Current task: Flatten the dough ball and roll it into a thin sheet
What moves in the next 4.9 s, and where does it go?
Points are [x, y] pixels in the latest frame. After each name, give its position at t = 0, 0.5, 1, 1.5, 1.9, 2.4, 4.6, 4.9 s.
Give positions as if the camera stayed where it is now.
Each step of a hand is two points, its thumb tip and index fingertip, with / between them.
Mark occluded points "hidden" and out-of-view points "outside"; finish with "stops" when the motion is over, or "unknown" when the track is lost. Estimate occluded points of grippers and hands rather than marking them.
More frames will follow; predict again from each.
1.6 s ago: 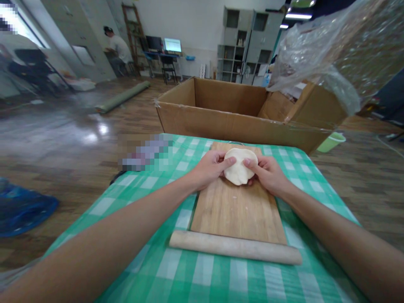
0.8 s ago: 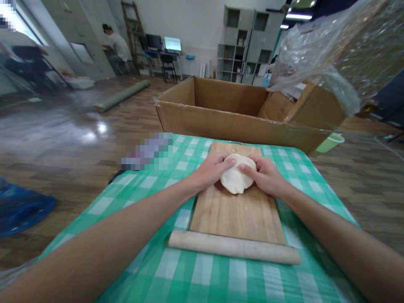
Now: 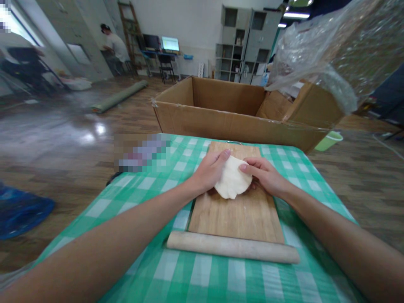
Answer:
flattened white dough: [233, 178] [235, 162] [236, 186] stops
wooden rolling pin: [232, 247] [232, 247] [232, 247] [233, 256] [239, 186] [237, 178] [234, 170] [234, 172]
left hand: [234, 149]/[232, 168] [232, 154]/[230, 154] [236, 169]/[234, 175] [235, 135]/[236, 152] [235, 176]/[229, 177] [234, 165]/[230, 156] unknown
right hand: [238, 168]/[240, 177] [245, 161]/[248, 173] [249, 280]/[255, 249] [253, 271]/[250, 256] [249, 198]/[253, 191] [243, 172]/[245, 169] [241, 163]/[236, 156] [239, 168]/[237, 160]

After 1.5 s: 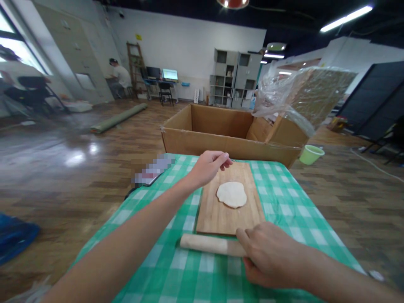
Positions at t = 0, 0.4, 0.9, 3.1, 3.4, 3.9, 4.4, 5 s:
wooden rolling pin: [231, 247] [233, 194] [232, 188] [230, 183] [230, 184] [228, 191] [229, 181] [228, 179]
left hand: [228, 156]/[230, 167] [230, 185]/[225, 187] [229, 178]/[226, 171] unknown
right hand: [247, 259]/[244, 249] [241, 203]/[245, 198] [236, 183]/[238, 181] [235, 176]/[230, 171] [233, 180]/[231, 174] [231, 190]/[233, 177] [230, 169]/[229, 169] [230, 168]/[230, 168]

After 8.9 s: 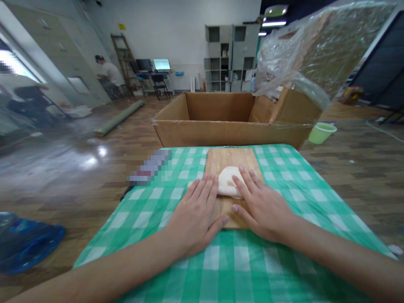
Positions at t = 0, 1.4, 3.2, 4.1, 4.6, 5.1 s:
wooden rolling pin: [227, 191] [235, 199] [229, 175] [240, 192] [236, 186] [233, 170]
left hand: [228, 215]/[220, 182] [232, 193]/[225, 172] [229, 174]/[221, 167] [225, 183]/[221, 191] [232, 180]/[226, 169] [229, 160]/[225, 159]
right hand: [232, 207]/[233, 178] [238, 195]/[239, 174] [232, 161]/[233, 152] [270, 195]/[266, 193] [241, 189]/[236, 174] [232, 162]/[232, 159]

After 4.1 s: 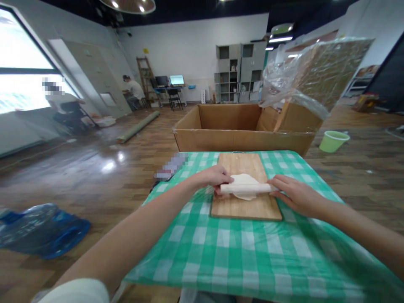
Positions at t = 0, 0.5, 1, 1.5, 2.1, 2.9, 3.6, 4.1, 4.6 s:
wooden rolling pin: [246, 189] [242, 184] [240, 172] [241, 177] [239, 181] [242, 168] [242, 184] [242, 179] [239, 177]
left hand: [233, 181]/[229, 187] [239, 178]/[234, 169] [237, 162]/[233, 162] [239, 172]/[231, 169] [243, 188]/[233, 170] [239, 166]/[238, 160] [242, 194]/[235, 181] [240, 173]/[231, 174] [236, 172]/[231, 171]
right hand: [272, 192]/[269, 191] [247, 186]/[243, 174] [239, 164]/[240, 162] [242, 175]/[244, 164] [245, 188]/[245, 173] [244, 162]/[241, 158] [250, 186]/[247, 177] [243, 172]/[243, 171] [241, 172]/[240, 171]

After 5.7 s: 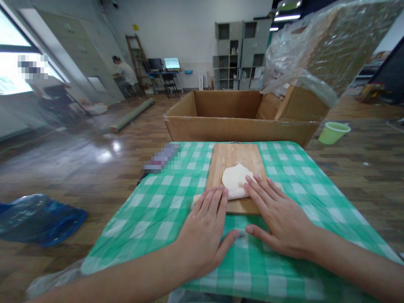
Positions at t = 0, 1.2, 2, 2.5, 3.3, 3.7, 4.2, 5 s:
wooden rolling pin: [236, 193] [239, 175] [238, 178] [238, 172] [240, 168] [239, 176] [239, 184] [237, 161]
left hand: [240, 233]/[231, 193] [240, 169]/[229, 162] [251, 193]/[240, 172] [240, 180]/[230, 168] [233, 163]/[228, 157] [233, 186]/[226, 165] [236, 209]/[227, 177] [228, 150]/[229, 147]
right hand: [247, 231]/[244, 186] [242, 170]/[239, 163] [245, 187]/[241, 171] [250, 178]/[248, 168] [247, 163]/[243, 158] [248, 189]/[249, 166] [250, 206]/[249, 175] [243, 148]/[239, 146]

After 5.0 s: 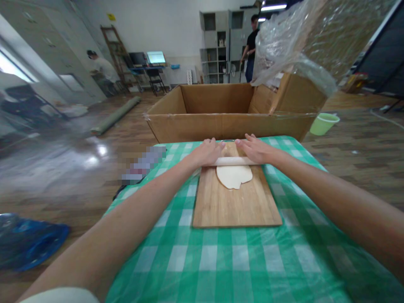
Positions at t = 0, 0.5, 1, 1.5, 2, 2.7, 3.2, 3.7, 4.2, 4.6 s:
wooden rolling pin: [231, 162] [231, 168] [231, 182] [227, 165] [228, 157] [226, 158] [229, 154] [226, 163] [226, 171] [229, 169]
left hand: [220, 150]/[222, 146] [224, 158]/[219, 152] [228, 189]/[219, 168] [223, 155]/[219, 150] [213, 138]/[216, 133] [225, 149]/[227, 147] [227, 147]/[230, 142] [224, 157]/[222, 152] [231, 180]/[218, 167] [234, 175]/[226, 159]
right hand: [237, 147]/[233, 144] [237, 162]/[237, 151] [238, 195]/[243, 169] [231, 152]/[230, 148] [233, 133]/[233, 135] [228, 159]/[229, 153] [230, 148]/[230, 146] [223, 166]/[232, 153] [231, 184]/[233, 163] [232, 153]/[231, 156]

